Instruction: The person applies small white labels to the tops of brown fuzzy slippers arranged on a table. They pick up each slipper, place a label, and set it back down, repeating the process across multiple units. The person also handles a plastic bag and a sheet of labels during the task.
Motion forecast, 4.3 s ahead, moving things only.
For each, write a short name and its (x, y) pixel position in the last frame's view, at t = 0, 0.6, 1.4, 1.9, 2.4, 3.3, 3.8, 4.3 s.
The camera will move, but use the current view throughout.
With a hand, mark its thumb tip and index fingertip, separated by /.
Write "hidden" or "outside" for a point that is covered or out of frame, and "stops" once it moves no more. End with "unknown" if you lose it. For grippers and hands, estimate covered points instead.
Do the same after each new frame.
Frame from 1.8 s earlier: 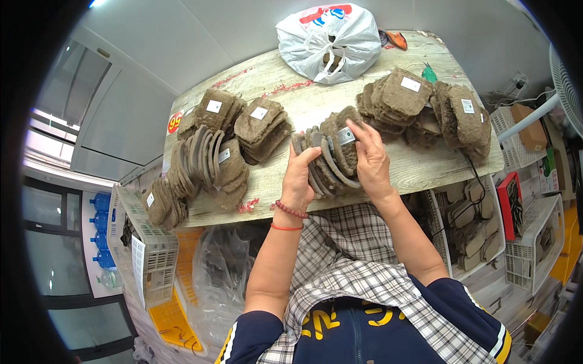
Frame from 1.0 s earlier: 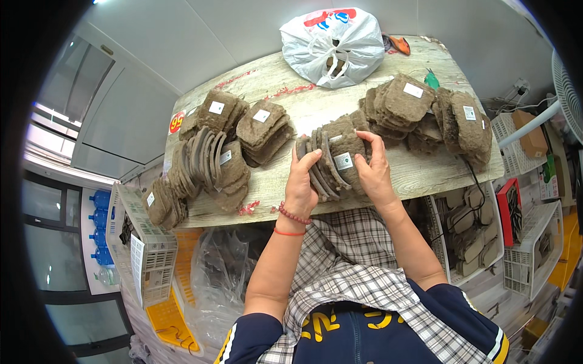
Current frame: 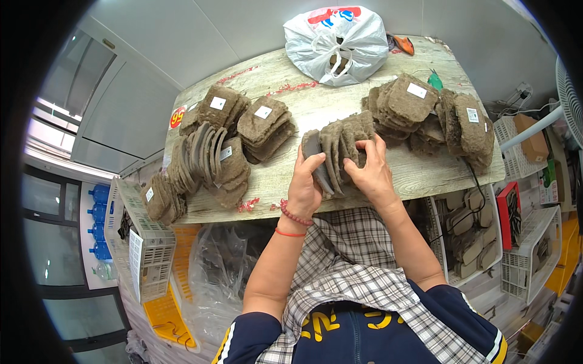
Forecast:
stack of brown fuzzy pads: (335, 152) (342, 144) (301, 143) stops
stack of brown fuzzy pads: (401, 105) (401, 105) (401, 105) (401, 105) (401, 105) (372, 102) (360, 158) (373, 158)
brown fuzzy pad: hidden (321, 140) (385, 96) (419, 74) (264, 102) (253, 126) stops
left hand: (322, 156)/(318, 135) (325, 148)/(317, 132) (420, 96)/(414, 75) (409, 85)/(402, 71) (252, 111)/(244, 90) (361, 95)/(364, 93) (351, 159)/(347, 146) (368, 160)/(349, 138)
right hand: (342, 162)/(360, 146) (338, 155)/(349, 144) (323, 174)/(332, 153) (360, 172)/(365, 159) (394, 142)/(401, 139) (386, 110)/(377, 120) (372, 168)/(382, 151) (400, 161)/(399, 146)

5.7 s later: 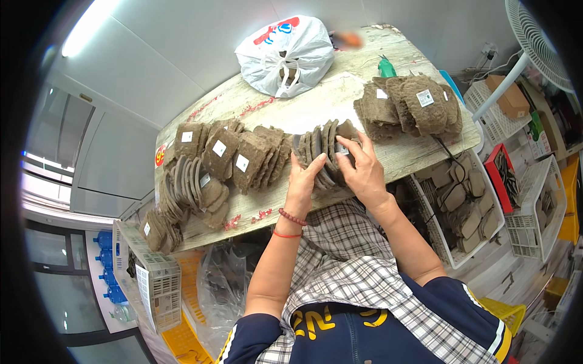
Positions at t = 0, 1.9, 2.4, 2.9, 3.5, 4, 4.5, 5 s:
stack of brown fuzzy pads: (326, 153) (322, 126) (271, 107) (288, 109) stops
brown fuzzy pad: hidden (303, 107) (310, 55) (423, 97) (366, 95) (252, 109) (252, 125) hidden
brown fuzzy pad: hidden hidden hidden (427, 99) (435, 106) (422, 104) (402, 101) (246, 107)
left hand: (322, 155)/(311, 143) (310, 118)/(299, 108) (299, 78)/(288, 59) (397, 106)/(387, 88) (327, 98)/(320, 87) (273, 110)/(261, 90) (399, 109)/(392, 98) (253, 117)/(244, 98)
right hand: (341, 157)/(344, 134) (317, 133)/(328, 122) (300, 111)/(309, 96) (423, 114)/(448, 102) (339, 129)/(339, 115) (416, 110)/(444, 102) (397, 120)/(409, 109) (408, 109)/(431, 100)

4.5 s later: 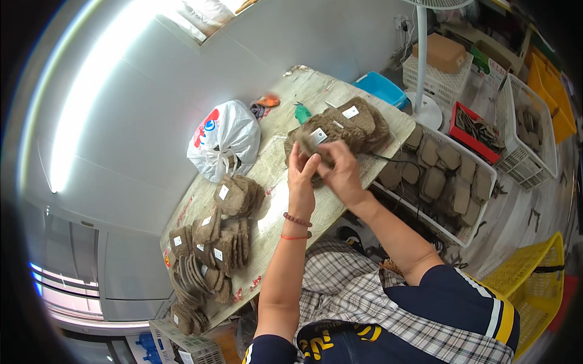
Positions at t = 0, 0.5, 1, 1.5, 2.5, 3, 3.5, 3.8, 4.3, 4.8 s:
brown fuzzy pad: (308, 147) (207, 206) (212, 228) (212, 228) (212, 228) (212, 228) (212, 228) (212, 228) (212, 228) hidden
small bunch of grey-backed fuzzy pads: hidden hidden hidden (285, 200) (284, 204) (282, 212) (278, 216) (268, 218) (253, 225) (169, 228)
small bunch of brown fuzzy pads: hidden (323, 141) (315, 148) (320, 145) (332, 140) (321, 165) (331, 145) (310, 135) (306, 134) (196, 219)
left hand: (311, 155)/(306, 145) (216, 211)/(204, 199) (278, 185)/(268, 171) (283, 195)/(291, 188) (284, 198)/(289, 192) (281, 205)/(285, 197) (277, 209)/(282, 201) (268, 210)/(273, 201) (252, 216)/(261, 207) (182, 217)/(165, 222)
right hand: (315, 164)/(320, 149) (329, 144)/(344, 122) (324, 152)/(336, 139) (312, 177)/(315, 163) (340, 138)/(349, 133) (331, 161)/(332, 149) (338, 139)/(340, 132) (313, 124)/(318, 118) (310, 122)/(314, 116) (201, 208)/(204, 202)

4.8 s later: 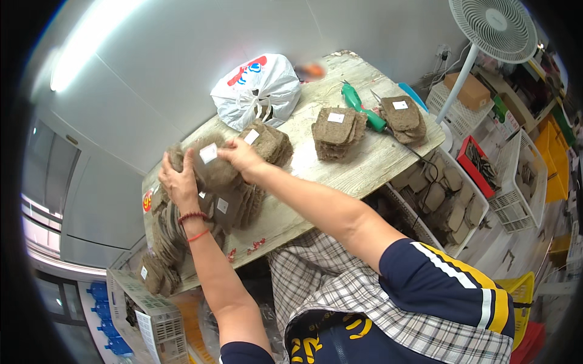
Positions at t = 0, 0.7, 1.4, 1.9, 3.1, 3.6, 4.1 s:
small bunch of grey-backed fuzzy pads: (176, 159) (197, 176) stops
small bunch of brown fuzzy pads: (210, 159) (216, 173) stops
stack of brown fuzzy pads: (338, 133) (337, 128) (299, 172) (309, 168) (323, 157) (317, 153) (298, 174)
left hand: (194, 151)/(168, 154) (346, 129)/(322, 118) (272, 172)/(287, 164) (298, 168)/(295, 159) (320, 162)/(304, 150) (323, 172)/(297, 153) (295, 182)/(281, 164)
right hand: (220, 147)/(223, 144) (352, 115)/(344, 124) (311, 169)/(323, 151) (327, 168)/(329, 154) (333, 160)/(338, 156) (322, 158)/(330, 154) (322, 157)/(331, 147)

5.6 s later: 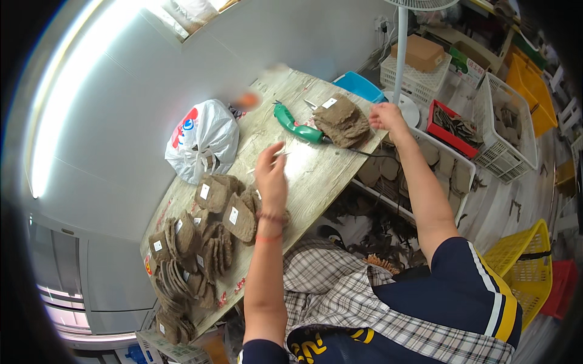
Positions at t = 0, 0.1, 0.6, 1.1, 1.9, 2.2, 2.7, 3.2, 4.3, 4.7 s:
stack of brown fuzzy pads: (341, 120) (341, 120) (341, 121) (289, 135) (293, 192) (292, 191) (290, 191) (290, 191) (302, 183) (299, 183)
left hand: (283, 157)/(280, 144) (312, 128)/(307, 115) (339, 113)/(330, 112) (278, 139)/(278, 129) (284, 192)/(284, 184) (284, 194)/(285, 186) (284, 192)/(283, 187) (284, 195)/(285, 190) (320, 203)/(298, 182) (291, 253)/(278, 236)
right hand: (373, 106)/(372, 110) (366, 113)/(367, 120) (346, 113)/(345, 121) (298, 164)/(307, 140) (306, 189)/(307, 181) (305, 191)/(306, 183) (302, 193)/(306, 183) (312, 185)/(306, 176) (312, 181)/(317, 171) (315, 178)/(318, 161)

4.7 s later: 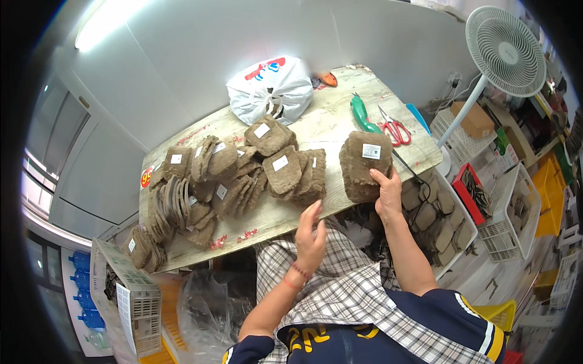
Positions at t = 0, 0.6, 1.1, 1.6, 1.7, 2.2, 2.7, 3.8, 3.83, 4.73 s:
stack of brown fuzzy pads: (366, 165) (288, 161) stops
clear plastic bag: hidden hidden hidden hidden hidden hidden (256, 256) (263, 254) (260, 256) (237, 273)
left hand: (322, 223)/(320, 202) (258, 236)/(252, 223) (245, 285)/(246, 280) (262, 254)/(259, 253) (262, 251)/(260, 251) (264, 262)/(263, 260) (238, 268)/(238, 262) (241, 275)/(234, 271) (240, 273)/(232, 268) (238, 284)/(234, 280)
right hand: (373, 169)/(379, 158) (293, 152)/(312, 143) (371, 198)/(369, 189) (379, 260)/(380, 257) (385, 265)/(387, 263) (404, 273)/(407, 268) (377, 236)/(372, 231) (296, 248)/(290, 246) (296, 250)/(288, 247) (247, 266)/(239, 258)

